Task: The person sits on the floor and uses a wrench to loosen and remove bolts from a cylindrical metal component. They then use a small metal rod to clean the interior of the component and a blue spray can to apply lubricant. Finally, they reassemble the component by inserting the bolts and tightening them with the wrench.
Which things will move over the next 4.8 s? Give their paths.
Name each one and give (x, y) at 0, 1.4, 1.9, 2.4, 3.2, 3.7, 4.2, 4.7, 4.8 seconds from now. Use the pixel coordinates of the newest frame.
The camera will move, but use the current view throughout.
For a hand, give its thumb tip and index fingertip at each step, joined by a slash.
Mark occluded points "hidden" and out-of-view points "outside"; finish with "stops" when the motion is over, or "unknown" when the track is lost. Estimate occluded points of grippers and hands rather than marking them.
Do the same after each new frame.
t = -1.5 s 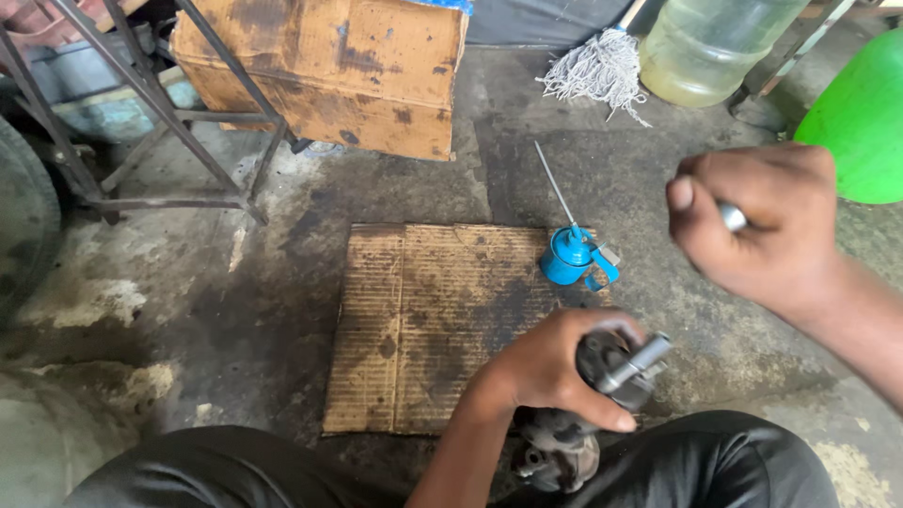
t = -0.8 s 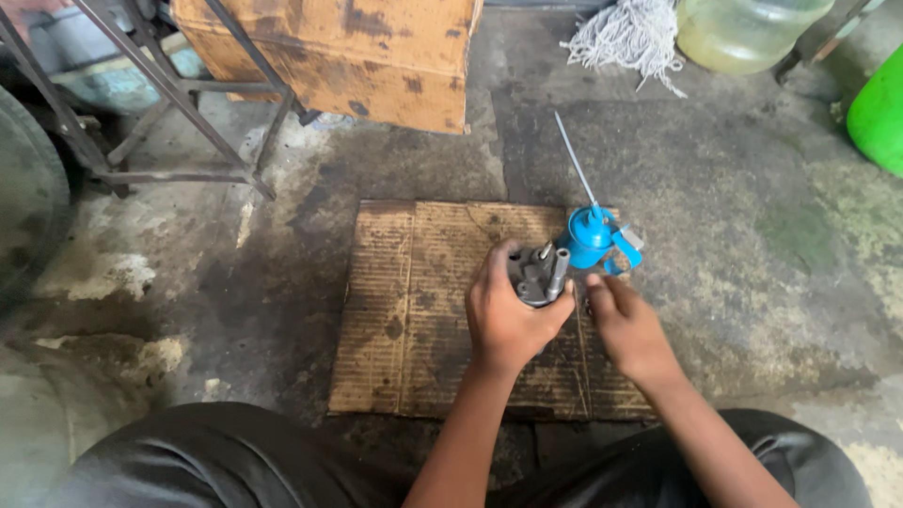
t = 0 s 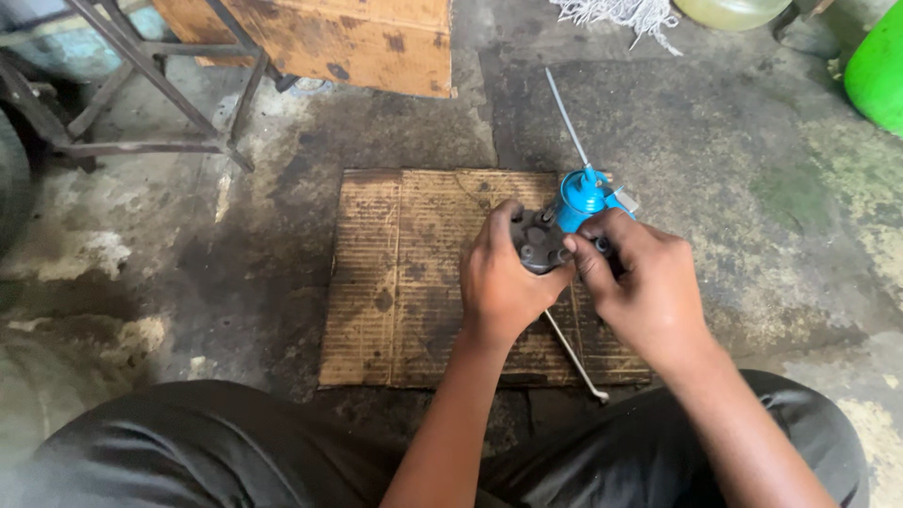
dark cylindrical starter motor: (538, 243) (552, 246) (556, 242) (559, 257) (540, 243) (548, 228) (559, 285) (578, 248) (574, 239)
deep steel socket: (587, 248) (579, 233) (581, 250) (580, 272) (582, 239) (596, 242) (611, 244) (625, 247) (623, 243)
left hand: (571, 254)/(516, 201) (586, 266)/(536, 198) (580, 264)/(539, 200) (570, 301)/(568, 217) (560, 282)/(546, 208) (569, 261)/(544, 199) (560, 342)/(593, 247) (601, 288)/(595, 220) (597, 274)/(581, 203)
right hand: (568, 245)/(585, 234) (561, 237)/(585, 239) (589, 227)/(621, 253) (586, 283)/(610, 269) (560, 239)/(588, 252) (574, 226)/(599, 245) (581, 319)/(609, 292) (602, 242)/(634, 273) (600, 240)/(636, 276)

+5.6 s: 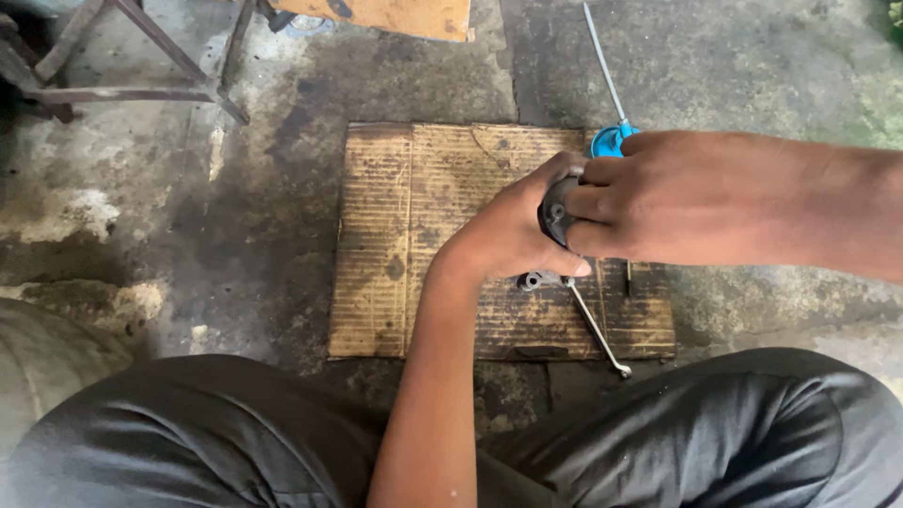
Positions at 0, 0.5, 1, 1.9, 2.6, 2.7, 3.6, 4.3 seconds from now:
dark cylindrical starter motor: (557, 216) (558, 201) (568, 186) (565, 198) (561, 198) (559, 197) (563, 214) (549, 222)
long silver ring wrench: (594, 325) (594, 325) (594, 325) (594, 325) (594, 325) (594, 325) (588, 336) (693, 288)
deep steel socket: (622, 209) (599, 206) (597, 207) (594, 210) hidden hidden (603, 184) (583, 192)
left hand: (580, 281)/(590, 176) (584, 252)/(575, 158) (599, 223)/(557, 143) (591, 243)/(573, 164) (607, 226)/(591, 161) (606, 223)/(590, 175) (600, 213)/(584, 202) (584, 223)/(561, 214)
right hand: (630, 219)/(610, 213) (586, 190)/(604, 189) (604, 164)/(650, 201) (615, 221)/(612, 198) (626, 209)/(611, 180) (637, 201)/(610, 174) (570, 299)/(578, 295) (662, 234)/(636, 249)

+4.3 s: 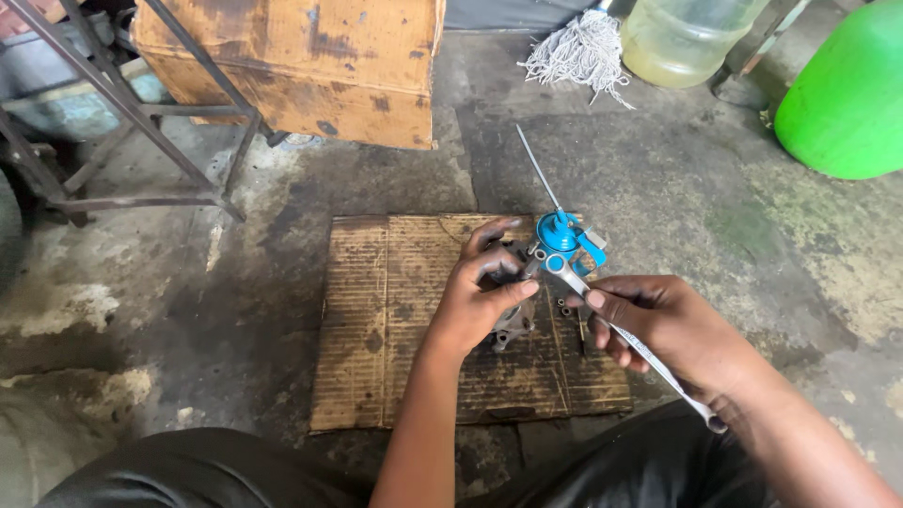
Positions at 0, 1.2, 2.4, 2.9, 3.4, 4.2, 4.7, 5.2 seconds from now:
dark cylindrical starter motor: (508, 289) (507, 296) (518, 295) (521, 295) (522, 275) (555, 298) (533, 314) (566, 309)
long silver ring wrench: (631, 340) (623, 285) (635, 265) (642, 302) (665, 322) (635, 253) (727, 227) (612, 279)
deep steel socket: (533, 264) (536, 268) (544, 275) (550, 273) (554, 260) (579, 294) (636, 322) (582, 282)
left hand: (537, 289)/(517, 282) (541, 292)/(515, 284) (550, 304)/(548, 294) (556, 299)/(548, 284) (554, 281)/(544, 264) (583, 321)/(573, 308) (640, 342)/(631, 323) (582, 303)/(588, 270)
right hand: (595, 296)/(579, 309) (597, 289)/(591, 272) (596, 276)/(577, 259) (595, 292)/(621, 299) (596, 261)/(612, 299) (615, 257)/(630, 273) (704, 224)/(703, 241) (573, 290)/(586, 260)

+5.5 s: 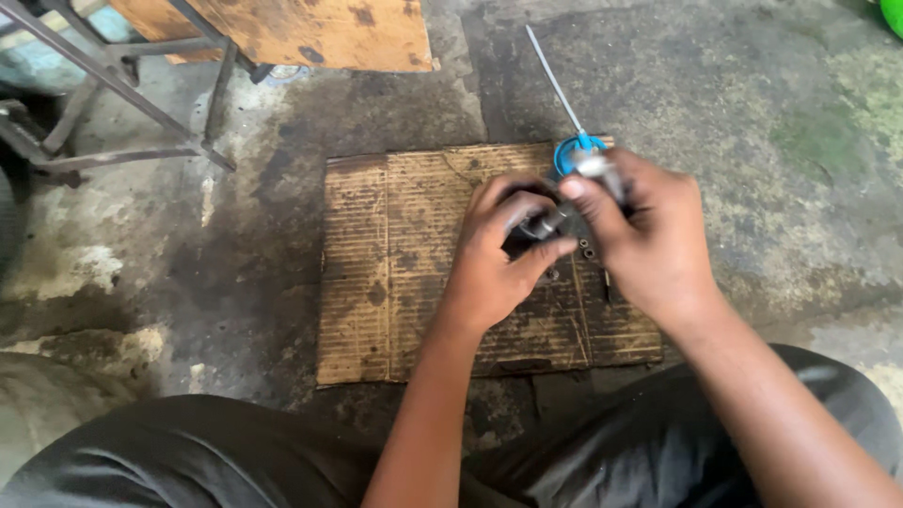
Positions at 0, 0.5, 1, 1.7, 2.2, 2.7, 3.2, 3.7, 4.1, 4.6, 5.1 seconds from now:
dark cylindrical starter motor: (526, 233) (517, 215) (522, 217) (530, 222) (500, 229) (509, 222) (523, 222) (533, 231) (524, 230) (540, 231) (537, 222)
long silver ring wrench: (614, 183) (632, 190) (614, 187) (596, 209) (565, 229) (605, 177) (546, 328) stops
deep steel socket: (553, 220) (564, 210) (561, 200) (539, 226) (524, 243) (540, 230) (546, 234) (552, 240) (541, 250) stops
left hand: (571, 248)/(547, 212) (552, 245)/(526, 178) (556, 246)/(528, 183) (559, 252)/(533, 178) (546, 257)/(508, 182) (537, 267)/(508, 188) (547, 264)/(514, 190) (553, 269)/(525, 197) (549, 273)/(523, 197) (559, 272)/(535, 190) (553, 260)/(528, 187)
right hand: (570, 183)/(578, 185) (578, 180)/(596, 187) (555, 174)/(573, 184) (555, 182)/(580, 192) (536, 248)/(511, 220) (611, 200)/(609, 188) (554, 209)/(606, 241) (556, 228)/(589, 229) (550, 262)/(575, 238) (555, 204)/(609, 231) (570, 187)/(599, 234)

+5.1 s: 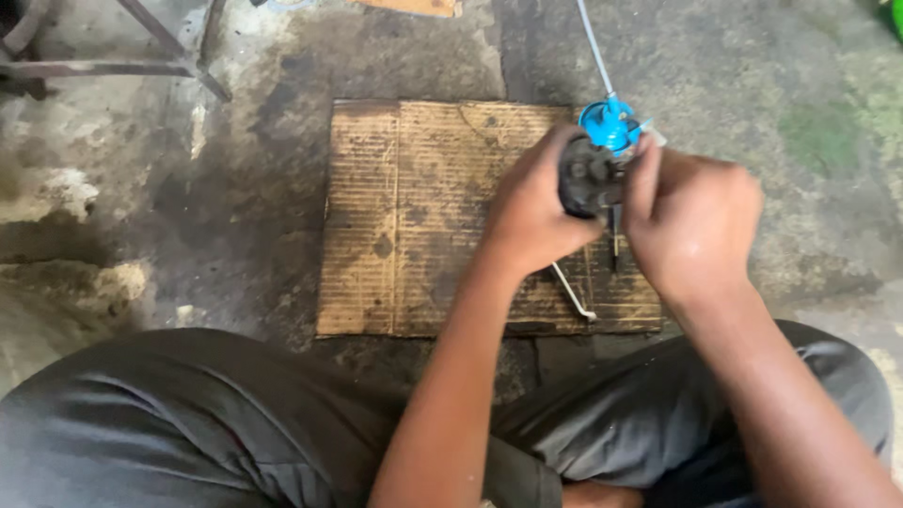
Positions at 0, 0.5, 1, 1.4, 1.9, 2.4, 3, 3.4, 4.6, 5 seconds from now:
dark cylindrical starter motor: (588, 178) (562, 188) (555, 167) (573, 172) (581, 183) (577, 179) (547, 178) (558, 194) stops
deep steel socket: (592, 206) (588, 209) (604, 200) (616, 193) (632, 185) (618, 181) (593, 183) (600, 263) (461, 279) (488, 192)
left hand: (598, 219)/(586, 140) (584, 234)/(574, 160) (580, 211)/(556, 146) (584, 237)/(596, 150) (595, 231)/(594, 150) (592, 224)/(585, 143) (570, 217)/(549, 140) (578, 251)/(596, 124) (468, 280)/(454, 279) (481, 195)/(481, 165)
right hand: (635, 142)/(651, 195) (581, 182)/(625, 186) (576, 127)/(613, 190) (580, 219)/(621, 195) (605, 161)/(617, 166) (613, 190)/(630, 153) (524, 237)/(551, 169) (525, 233)/(564, 151) (532, 237)/(569, 169) (528, 237)/(562, 173)

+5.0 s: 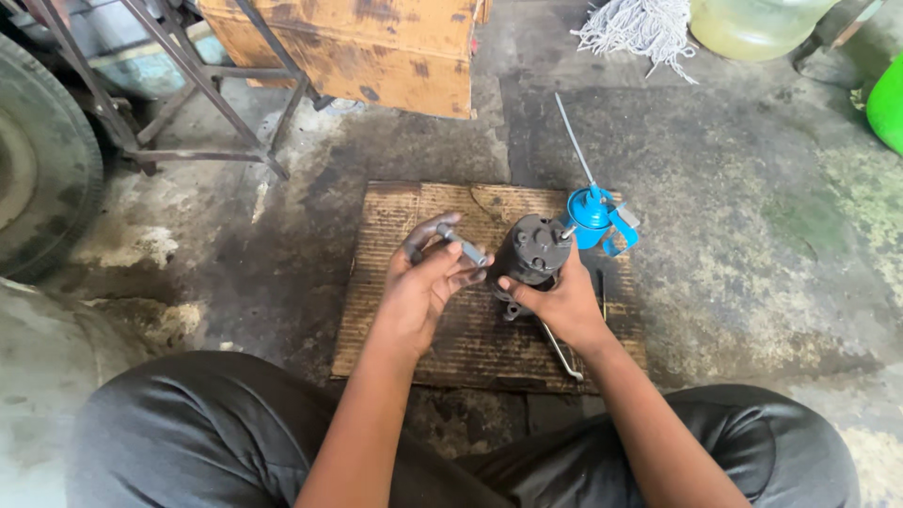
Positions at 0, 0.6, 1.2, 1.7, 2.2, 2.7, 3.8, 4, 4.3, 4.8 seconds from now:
dark cylindrical starter motor: (532, 254) (509, 263) (512, 255) (521, 258) (527, 263) (522, 267) (543, 251) (538, 258) (537, 254) (530, 272)
deep steel socket: (463, 246) (474, 263) (466, 259) hidden hidden hidden (558, 227) hidden hidden hidden
left hand: (455, 247)/(459, 225) (476, 277)/(456, 197) (489, 255)/(471, 240) (514, 247)/(495, 238) (505, 274)/(506, 248) (496, 264)/(500, 250) (567, 222)/(556, 202) (560, 225)/(557, 212) (558, 219)/(558, 202) (545, 228)/(534, 220)
right hand: (502, 285)/(532, 233) (482, 300)/(514, 245) (486, 292)/(525, 240) (492, 288)/(532, 235) (493, 291)/(528, 234) (492, 287)/(531, 236) (513, 262)/(555, 220) (509, 265)/(553, 222) (506, 263)/(550, 218) (506, 271)/(551, 211)

